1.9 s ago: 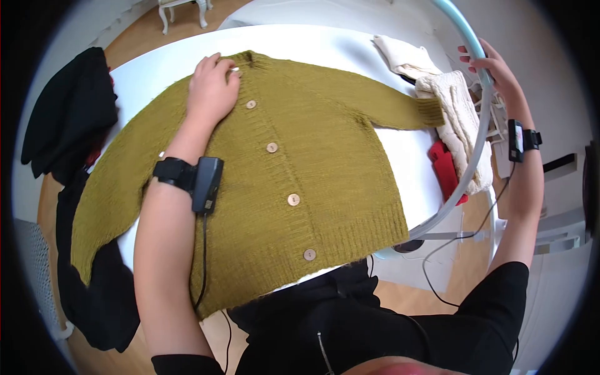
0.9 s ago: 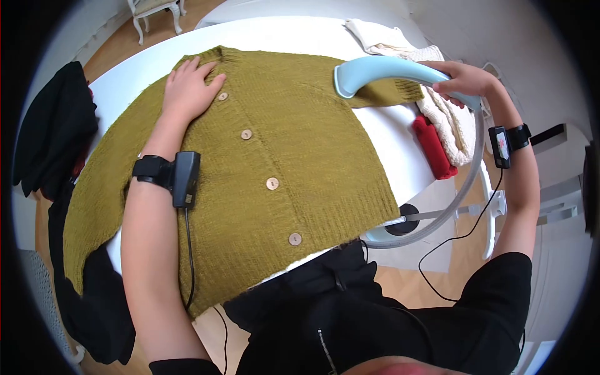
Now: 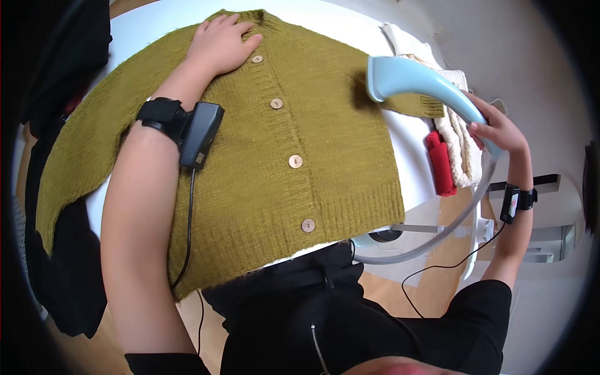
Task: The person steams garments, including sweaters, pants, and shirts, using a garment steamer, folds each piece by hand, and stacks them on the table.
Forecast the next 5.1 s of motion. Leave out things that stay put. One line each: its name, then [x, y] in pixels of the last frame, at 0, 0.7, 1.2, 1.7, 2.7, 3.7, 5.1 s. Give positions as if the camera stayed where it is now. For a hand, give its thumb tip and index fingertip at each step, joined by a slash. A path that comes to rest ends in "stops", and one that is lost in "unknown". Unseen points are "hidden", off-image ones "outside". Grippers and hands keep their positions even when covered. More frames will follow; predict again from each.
olive green cardigan: [272, 136] [272, 136] [272, 136] [272, 136] [272, 136] [262, 146] [274, 132]
light blue steamer head with hose: [422, 80] [383, 133] [413, 137] [387, 190] [405, 141] [190, 53] [291, 68]
left hand: [257, 38]/[247, 19] [259, 48]/[246, 25] [254, 43]/[241, 21] [256, 42]/[242, 19] [195, 23]/[190, 30] unknown
right hand: [469, 126]/[459, 94] [448, 177]/[431, 130] [471, 187]/[460, 149] [459, 217]/[438, 175] [503, 216]/[477, 155] [236, 58]/[204, 31] [386, 121]/[363, 79]

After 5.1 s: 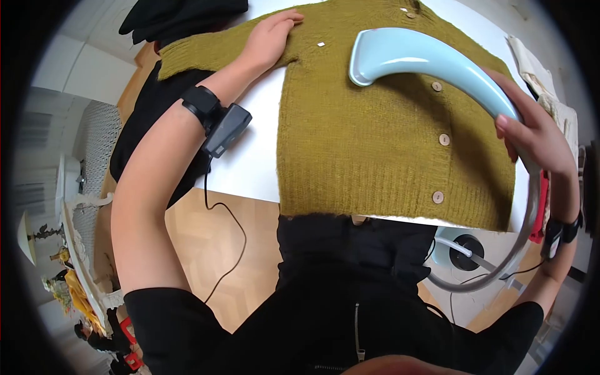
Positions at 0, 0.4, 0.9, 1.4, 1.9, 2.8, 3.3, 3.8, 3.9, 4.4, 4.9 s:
olive green cardigan: [398, 117] [398, 117] [398, 117] [398, 117] [398, 117] [398, 117] [398, 117] [383, 102] [383, 103] [410, 106] [398, 113]
light blue steamer head with hose: [422, 53] [366, 93] [419, 186] [510, 39] [497, 22] [485, 11] [497, 24] stops
left hand: [289, 22]/[302, 17] [289, 24]/[297, 22] [304, 39]/[303, 23] [293, 34]/[297, 25] [293, 34]/[295, 25] [297, 35]/[298, 23] [229, 21]/[219, 3] [177, 47]/[159, 56] [179, 50]/[165, 60] [280, 91]/[264, 87] [359, 216]/[351, 201]
right hand: [496, 119]/[482, 76] [431, 144]/[404, 75] [504, 236]/[487, 175] [554, 117]/[553, 82] [510, 44]/[518, 42] [498, 15]/[493, 5] [409, 12]/[401, 3] [406, 14]/[399, 8] [404, 17]/[397, 10] [396, 23]/[396, 11] unknown

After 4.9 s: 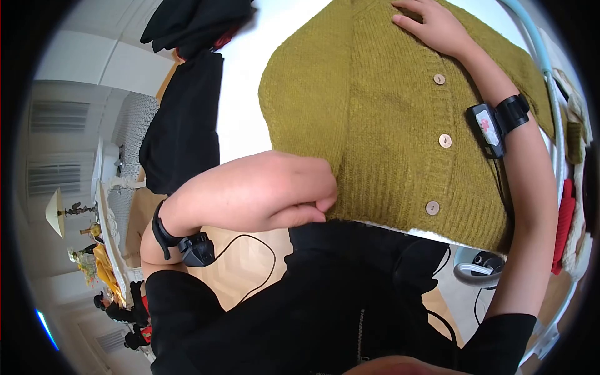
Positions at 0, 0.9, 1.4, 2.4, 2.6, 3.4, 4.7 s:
olive green cardigan: [403, 112] [419, 118] [425, 121] [422, 116] [425, 119] [428, 118] [418, 118]
left hand: [322, 221]/[313, 204] [403, 16]/[398, 2] [395, 8]/[389, 2] [398, 13]/[392, 6] unknown

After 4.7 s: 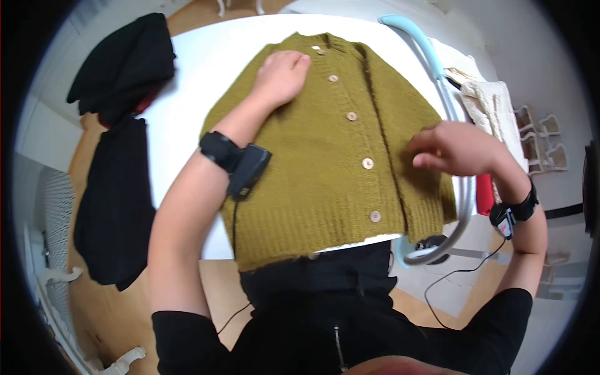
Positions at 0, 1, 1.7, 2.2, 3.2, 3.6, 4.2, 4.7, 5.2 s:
olive green cardigan: [333, 150] [304, 142] [292, 142] [351, 145] [349, 141] [355, 138] [337, 142] [336, 104] [327, 133]
left hand: [305, 59]/[301, 58] [186, 110]/[192, 106] [185, 106]/[191, 99] [411, 87]/[377, 59] [361, 224]/[375, 202] [388, 202]/[402, 184] [295, 46]/[289, 56] outside [272, 175]/[293, 165]
right hand: [418, 163]/[418, 153] [382, 97]/[381, 96] [371, 92]/[367, 88] [374, 81]/[365, 81] [368, 72]/[362, 63] [364, 67]/[345, 62] [353, 80]/[359, 78] [371, 65]/[354, 51] [372, 90]/[355, 67]

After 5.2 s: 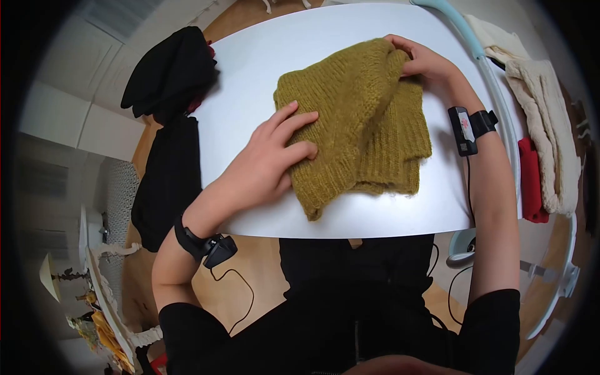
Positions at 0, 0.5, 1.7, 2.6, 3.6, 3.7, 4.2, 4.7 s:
olive green cardigan: [356, 122] [355, 126] [360, 147] [369, 173] [146, 159] [164, 165] [152, 183] [144, 180]
left hand: [289, 163]/[304, 154] [363, 151]/[372, 109] [249, 86]/[259, 87] [251, 88]/[267, 94] [260, 87]/[269, 90] [265, 85]/[271, 88] [277, 103]/[276, 101] [276, 92]/[278, 94]
right hand: [395, 74]/[375, 53] [411, 69]/[386, 52] [360, 105]/[362, 106] [377, 138]/[364, 123] [130, 138]/[133, 143] [153, 140]/[159, 140] [137, 175]/[132, 162] [138, 197]/[136, 185]

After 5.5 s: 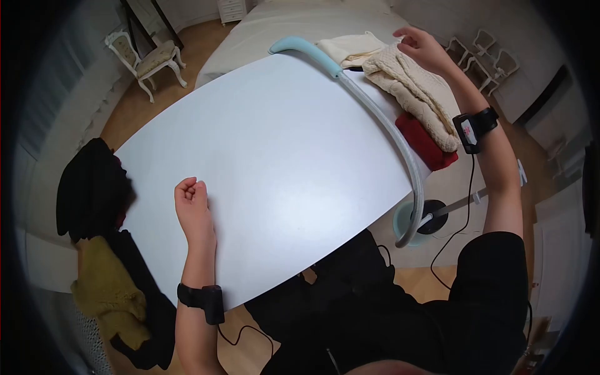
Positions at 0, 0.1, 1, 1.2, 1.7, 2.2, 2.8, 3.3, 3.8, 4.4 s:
cream cable-knit sweater: [412, 92] [413, 91] [419, 75] [445, 62] [270, 93] [242, 184] [256, 169] [268, 161] [242, 176] [231, 183]
left hand: [201, 182]/[198, 179] [207, 177]/[207, 175] [198, 139]/[208, 140] [200, 140]/[208, 138] [185, 146]/[185, 139] [173, 153]/[177, 145] [238, 151]/[229, 145] [261, 148]/[258, 134] [107, 266]/[102, 251] [190, 306]/[184, 299]
right hand: [396, 46]/[392, 36] [407, 57]/[407, 47] [429, 68]/[434, 61] [452, 33]/[454, 26] [307, 44]/[286, 21] [237, 156]/[231, 139] [245, 131]/[237, 124] [256, 111]/[250, 111] [269, 97]/[253, 96] [340, 77]/[317, 72]

